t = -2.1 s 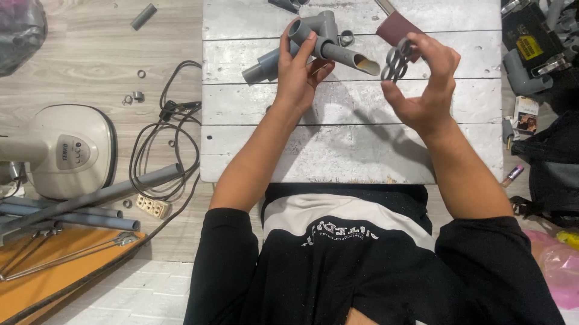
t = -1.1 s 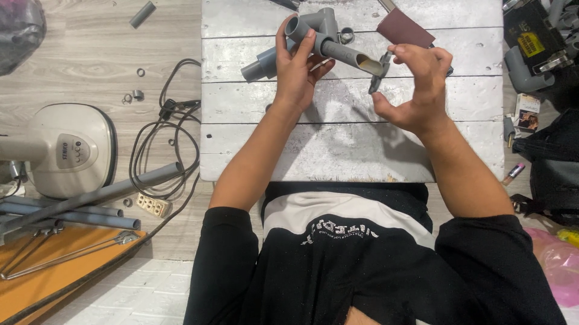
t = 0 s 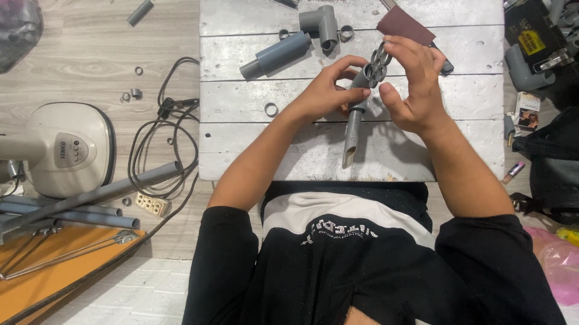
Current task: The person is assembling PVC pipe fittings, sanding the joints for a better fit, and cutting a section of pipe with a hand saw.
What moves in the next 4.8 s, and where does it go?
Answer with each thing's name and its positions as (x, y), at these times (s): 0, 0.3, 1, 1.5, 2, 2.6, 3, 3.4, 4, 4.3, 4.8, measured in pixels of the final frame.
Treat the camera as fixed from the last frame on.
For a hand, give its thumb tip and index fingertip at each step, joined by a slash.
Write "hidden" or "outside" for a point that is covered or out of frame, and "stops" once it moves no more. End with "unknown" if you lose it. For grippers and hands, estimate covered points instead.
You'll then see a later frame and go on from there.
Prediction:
gray PVC elbow fitting: (361, 83) (362, 82) (352, 67) (355, 75) stops
gray PVC pipe with angled tip: (351, 140) (353, 137) (354, 122) (353, 129) (354, 130) (356, 128) (357, 129) (356, 130) (358, 129) (357, 128) (353, 129)
flower-shaped cluster of PVC rings: (378, 65) (387, 67) (379, 87) (372, 69) (368, 67) (366, 62) (367, 64) stops
left hand: (370, 92)/(371, 68) (370, 90)/(370, 65) (360, 73)/(356, 51) (363, 82)/(361, 61) (361, 84)/(362, 58) (361, 79)/(360, 53) (362, 82)/(362, 56) (360, 85)/(362, 58) (362, 83)/(363, 55) stops
right hand: (384, 83)/(385, 49) (385, 85)/(392, 38) (372, 99)/(369, 63) (367, 87)/(370, 53) (364, 86)/(371, 57) (371, 79)/(375, 57) (368, 80)/(371, 64) stops

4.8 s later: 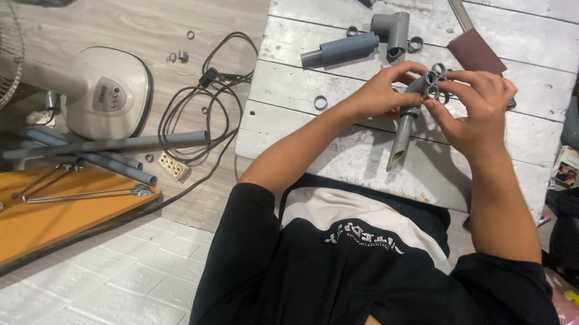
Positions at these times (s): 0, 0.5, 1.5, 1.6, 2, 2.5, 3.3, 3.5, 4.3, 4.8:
gray PVC elbow fitting: (415, 89) (417, 91) (418, 91) (417, 91) (417, 92) (420, 80) (396, 48) (393, 50) (421, 87) (409, 73)
gray PVC pipe with angled tip: (400, 143) (401, 144) (400, 144) (400, 145) (399, 146) (402, 140) (438, 84) (444, 84) (462, 70) (411, 47)
flower-shaped cluster of PVC rings: (438, 83) (440, 84) (444, 86) (443, 86) (444, 87) (477, 82) (438, 98) (436, 101) (436, 101) (430, 104)
left hand: (425, 98)/(429, 76) (427, 100)/(432, 77) (428, 102)/(433, 77) (427, 102)/(434, 78) (426, 104)/(433, 78) (427, 91)/(429, 65) (403, 50)/(387, 38) (401, 49)/(384, 38) (429, 98)/(432, 72) (418, 66)/(406, 47)
right hand: (425, 100)/(439, 86) (428, 99)/(442, 87) (430, 101)/(446, 81) (430, 101)/(445, 80) (430, 101)/(444, 83) (462, 103)/(491, 76) (416, 106)/(445, 72) (447, 94)/(451, 74) (464, 108)/(493, 66) (416, 118)/(429, 84)

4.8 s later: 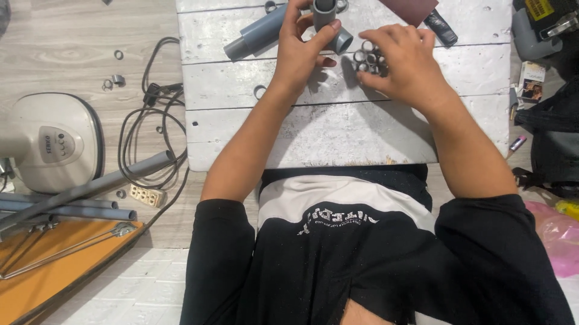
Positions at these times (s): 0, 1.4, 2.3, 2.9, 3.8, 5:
gray PVC pipe with angled tip: (325, 4) outside outside (366, 16) (364, 21) (315, 3)
flower-shaped cluster of PVC rings: (369, 59) (386, 30) (387, 34) (413, 28) (405, 21) (367, 56)
left hand: (338, 24)/(320, 5) (341, 32)/(329, 8) (339, 26)/outside (340, 46)/(352, 10) (341, 47)/(355, 14) (331, 21)/outside
right hand: (359, 78)/(361, 38) (373, 48)/(391, 3) (373, 49)/(389, 9) (394, 52)/(427, 17) (384, 50)/(418, 5) unknown

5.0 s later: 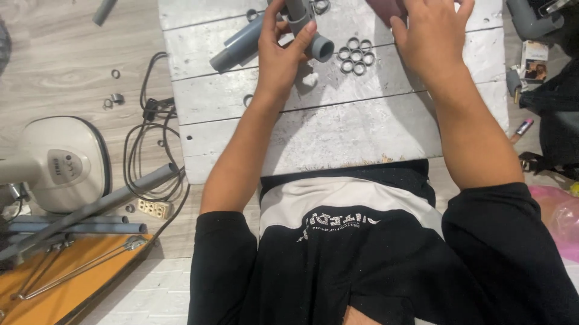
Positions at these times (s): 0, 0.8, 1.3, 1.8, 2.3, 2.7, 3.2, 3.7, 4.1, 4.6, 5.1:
gray PVC elbow fitting: (310, 39) (314, 46) (312, 48) (318, 54) (323, 56) (312, 43) (312, 47) (327, 53) (305, 29) stops
gray PVC pipe with angled tip: (295, 7) (303, 7) outside outside outside outside outside (382, 5) outside (390, 6) (390, 5)
folded maroon sandpaper: (385, 9) (378, 1) outside (263, 53) (250, 55) (307, 30) (342, 26) (330, 32) stops
left hand: (313, 24)/outside (318, 28)/outside (323, 36)/outside (335, 47)/(321, 10) (337, 51)/(310, 9) (327, 38)/(307, 10) (330, 44)/(319, 17) (343, 59)/(337, 25) (302, 13)/outside (306, 17)/(295, 3) (305, 18)/(295, 8)

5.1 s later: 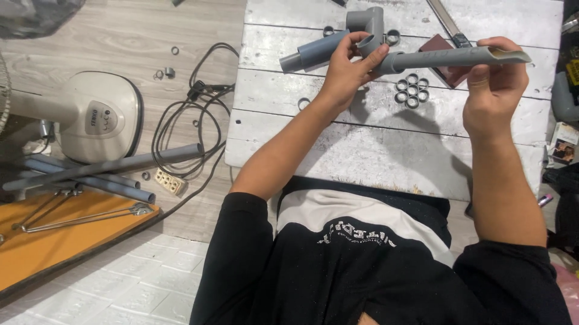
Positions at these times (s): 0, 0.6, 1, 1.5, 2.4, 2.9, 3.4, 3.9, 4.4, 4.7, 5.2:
gray PVC elbow fitting: (378, 56) (378, 57) (376, 53) (366, 40) (365, 50) (373, 59) (370, 58) (371, 58) (371, 55) (372, 54) (363, 49)
gray PVC pipe with angled tip: (465, 58) (440, 68) (429, 70) (425, 64) (423, 53) (428, 30) (383, 17) (376, 17) (378, 16) (378, 17) (373, 15)
hand saw with black handle: (444, 18) (444, 18) (444, 18) (444, 18) (444, 18) (444, 18) (444, 18) (455, 28) (537, 33) (381, 58) (378, 51)
left hand: (384, 49)/(373, 38) (394, 60)/(372, 44) (392, 59)/(372, 39) (379, 45)/(362, 24) (380, 57)/(374, 21) (389, 62)/(386, 37) (384, 49)/(374, 25) (385, 49)/(371, 23) (385, 48)/(378, 24) (385, 51)/(378, 28) (379, 53)/(366, 25)
right hand: (478, 63)/(477, 46) (442, 72)/(451, 69) (431, 71)/(432, 79) (435, 67)/(435, 73) (442, 63)/(453, 51) (447, 63)/(502, 23) (469, 79)/(485, 56) (487, 77)/(491, 65) (524, 40)/(521, 32) (450, 68)/(443, 50) (448, 65)/(445, 47)

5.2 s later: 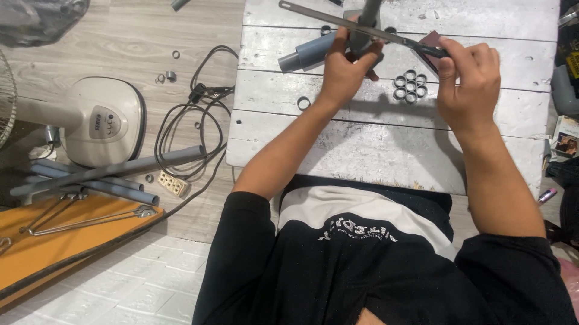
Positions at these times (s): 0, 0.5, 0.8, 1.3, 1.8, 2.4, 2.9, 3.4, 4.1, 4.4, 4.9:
gray PVC pipe with angled tip: (370, 11) (373, 9) (362, 8) (359, 8) (379, 11) (384, 9) (382, 11) (377, 14) (355, 16) (368, 19) (367, 21)
hand saw with black handle: (371, 32) (373, 37) (380, 32) (385, 33) (375, 38) (372, 38) (367, 38) (382, 36) (399, 31) (384, 36) (375, 62)
left hand: (377, 49)/(364, 21) (379, 47)/(367, 25) (376, 45)/(356, 14) (373, 41)/(355, 12) (380, 45)/(370, 20) (379, 51)/(367, 20) (379, 50)/(369, 20) (378, 49)/(364, 21) (365, 43)/(350, 18) (375, 46)/(361, 20) (377, 46)/(368, 25)
right hand: (447, 58)/(443, 41) (451, 56)/(449, 39) (458, 53)/(457, 37) (462, 52)/(462, 38) (449, 58)/(449, 43) (439, 62)/(441, 46) (438, 61)/(440, 46) (442, 59)/(443, 46) (452, 55)/(451, 44) (438, 62)/(438, 51) (422, 82)/(428, 65)

